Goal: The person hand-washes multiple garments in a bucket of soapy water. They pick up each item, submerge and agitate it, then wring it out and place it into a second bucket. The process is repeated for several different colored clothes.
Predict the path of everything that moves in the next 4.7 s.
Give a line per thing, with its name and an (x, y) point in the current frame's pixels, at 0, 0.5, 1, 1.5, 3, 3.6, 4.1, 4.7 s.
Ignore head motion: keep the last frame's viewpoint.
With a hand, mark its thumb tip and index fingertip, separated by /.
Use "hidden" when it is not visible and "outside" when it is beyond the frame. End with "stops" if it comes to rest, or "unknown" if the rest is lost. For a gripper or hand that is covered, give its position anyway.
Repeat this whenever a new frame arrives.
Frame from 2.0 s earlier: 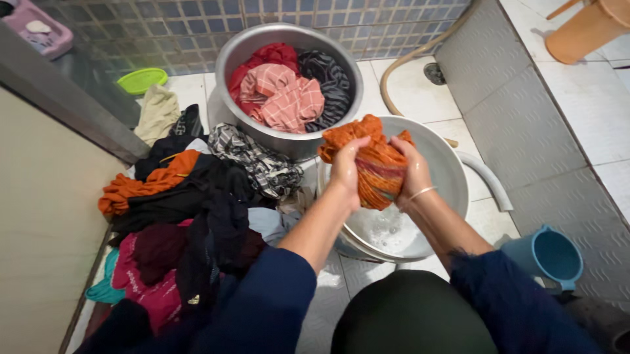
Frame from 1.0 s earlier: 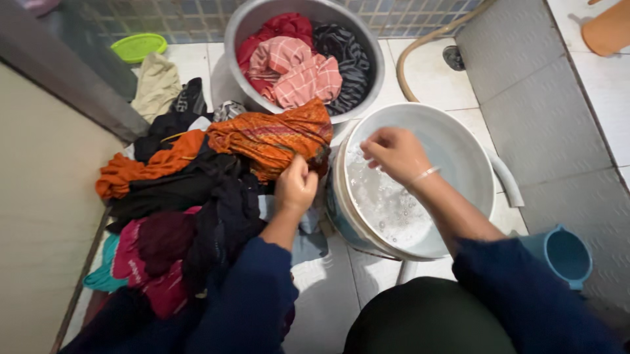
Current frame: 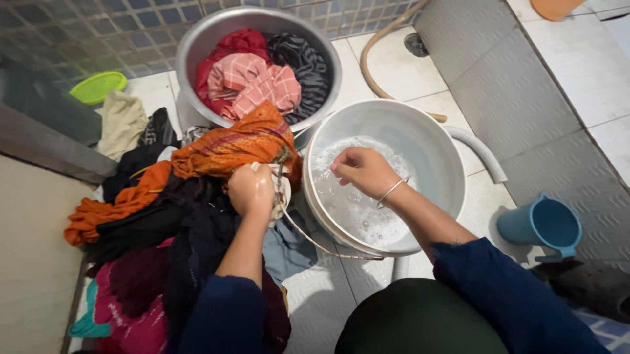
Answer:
small beige cloth: (276, 192) (311, 127) (374, 181) hidden (389, 159) (370, 145) (332, 136) (200, 144)
dark navy garment: (197, 236) (197, 236) (197, 236) (197, 236) (197, 236) (197, 236) (197, 236) (193, 250)
left hand: (263, 167)/(256, 173) (288, 103)/(295, 91) (358, 180)/(355, 182) (365, 164)/(358, 168) (377, 129)/(376, 136) (384, 133)/(373, 146) (314, 113)/(314, 125) (245, 157)/(226, 136)
right hand: (336, 168)/(336, 171) (332, 161)/(326, 111) (379, 198)/(382, 173) (350, 195)/(348, 180) (401, 133)/(403, 131) (394, 129)/(372, 141) (346, 123)/(335, 139) (260, 168)/(268, 161)

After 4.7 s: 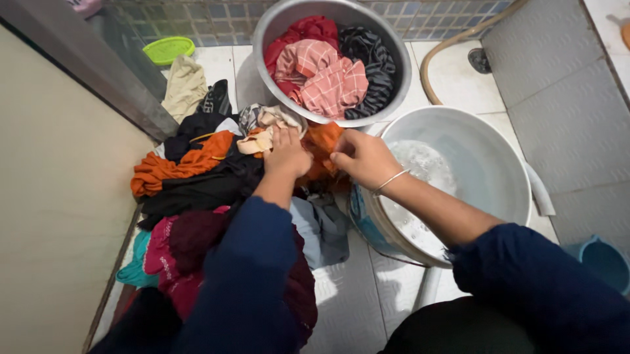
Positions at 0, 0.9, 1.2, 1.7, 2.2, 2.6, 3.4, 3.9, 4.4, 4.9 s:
orange patterned garment: (320, 152) (320, 152) (320, 152) (320, 152) (320, 152) (320, 152) (320, 152) (320, 152) (324, 166) (317, 166)
dark navy garment: (250, 230) (244, 240) (246, 230) (408, 65) (452, 171) (422, 204) (429, 212) (393, 203) (399, 211) (397, 206)
left hand: (306, 149)/(292, 127) (236, 187)/(230, 177) (236, 169)/(231, 162) (336, 105)/(349, 96) (432, 168)/(428, 145) (442, 185)/(443, 158) (425, 172)/(419, 170) (388, 146)/(378, 144) (292, 143)/(303, 142) (311, 143)/(304, 121)
right hand: (335, 157)/(341, 152) (277, 249)/(236, 215) (274, 233)/(257, 211) (484, 73)/(506, 39) (519, 167)/(525, 162) (441, 201)/(445, 158) (398, 232)/(397, 214) (407, 212)/(417, 202) (411, 213)/(410, 208) (421, 213)/(416, 210)

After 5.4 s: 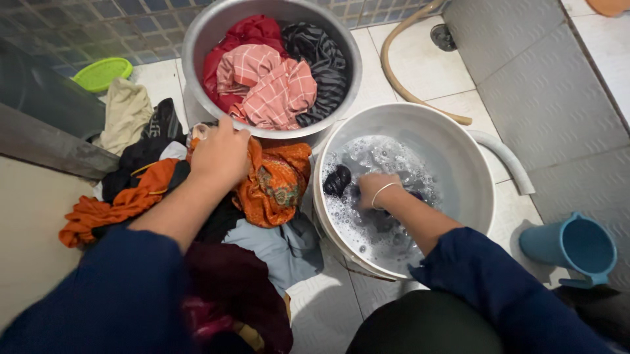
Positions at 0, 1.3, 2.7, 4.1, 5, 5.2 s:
orange patterned garment: (266, 180) (219, 172) stops
dark navy garment: (374, 202) (395, 189) (393, 228) (486, 140) (379, 193) (394, 183)
left hand: (242, 151)/(243, 140) (380, 204)/(366, 197) (327, 196)/(328, 199) (374, 177)/(376, 163) (403, 178)/(419, 114) (376, 196)/(405, 132)
right hand: (361, 209)/(366, 195) (352, 216)/(351, 206) (325, 241)/(328, 229) outside (391, 180)/(429, 140) (420, 172)/(462, 134)

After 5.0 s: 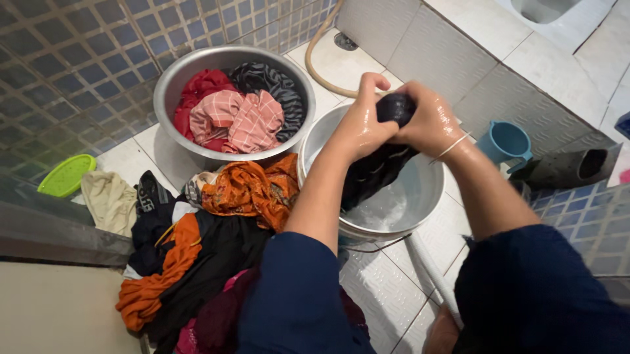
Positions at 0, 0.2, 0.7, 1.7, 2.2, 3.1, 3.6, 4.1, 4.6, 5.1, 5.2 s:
dark navy garment: (382, 148) (390, 133) (392, 139) (383, 163) (367, 144) (370, 141) (406, 111) (325, 116) (309, 128) (315, 135) (313, 134)
left hand: (394, 127)/(384, 82) (382, 149)/(379, 99) (404, 171)/(386, 107) (408, 160)/(405, 143) (379, 119)/(372, 120) (385, 137)/(378, 124) (402, 155)/(397, 130) (383, 117)/(373, 97) (321, 84)/(330, 85) (309, 100)/(320, 103) (310, 99)/(318, 105)
right hand: (385, 135)/(396, 98) (405, 115)/(416, 81) (415, 107)/(424, 90) (379, 120)/(382, 111) (369, 109)/(392, 84) (358, 172)/(352, 152) (389, 112)/(389, 105) (353, 127)/(366, 82) (357, 151)/(351, 139) (374, 124)/(366, 111) (372, 133)/(362, 117)

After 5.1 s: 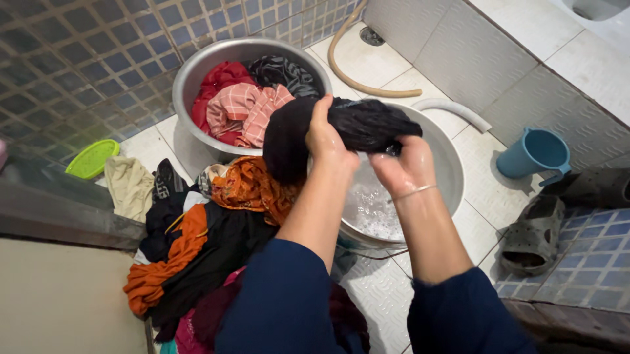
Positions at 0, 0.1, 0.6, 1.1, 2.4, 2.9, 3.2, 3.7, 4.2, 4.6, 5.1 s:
dark navy garment: (330, 130) (328, 129) (331, 129) (336, 126) (255, 135) (223, 185) stops
maroon garment: (215, 315) (215, 315) (215, 315) (215, 315) (215, 315) (215, 315) (262, 329) (256, 239) (370, 137) (365, 194) (387, 190)
left hand: (326, 93)/(338, 96) (328, 92)/(336, 98) (364, 114)/(360, 116) (356, 101)/(364, 105) (284, 114)/(287, 123) (262, 171)/(252, 217) (275, 147)/(258, 183) (285, 119)/(293, 160) (351, 145)/(339, 98) (336, 171)/(346, 162) (338, 158)/(341, 160)
right hand: (395, 121)/(387, 107) (391, 130)/(382, 113) (409, 109)/(388, 113) (409, 110)/(396, 93) (322, 103)/(306, 112) (275, 225)/(275, 208) (298, 311)/(264, 256) (320, 186)/(304, 150) (435, 118)/(428, 73) (401, 192)/(401, 167) (351, 225)/(345, 201)

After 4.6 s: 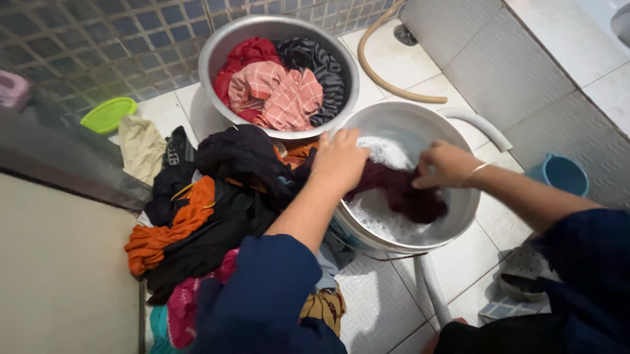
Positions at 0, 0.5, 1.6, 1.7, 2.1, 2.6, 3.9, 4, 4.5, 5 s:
maroon garment: (394, 187) (408, 198) (411, 160) (393, 177) (399, 177) (387, 190) (382, 193) (382, 192) (387, 209) (390, 188)
left hand: (357, 161)/(368, 155) (362, 149)/(364, 151) (393, 161)/(392, 162) (372, 156)/(371, 158) (366, 159)/(363, 161) (373, 158)/(367, 158) stops
right hand: (417, 194)/(421, 168) (359, 218)/(356, 194) (437, 156)/(428, 141) (408, 179)/(399, 159) (372, 221)/(358, 201) (401, 194)/(389, 160) (387, 211)/(374, 194) (399, 199)/(379, 175) (374, 209)/(358, 180) (397, 197)/(376, 168)

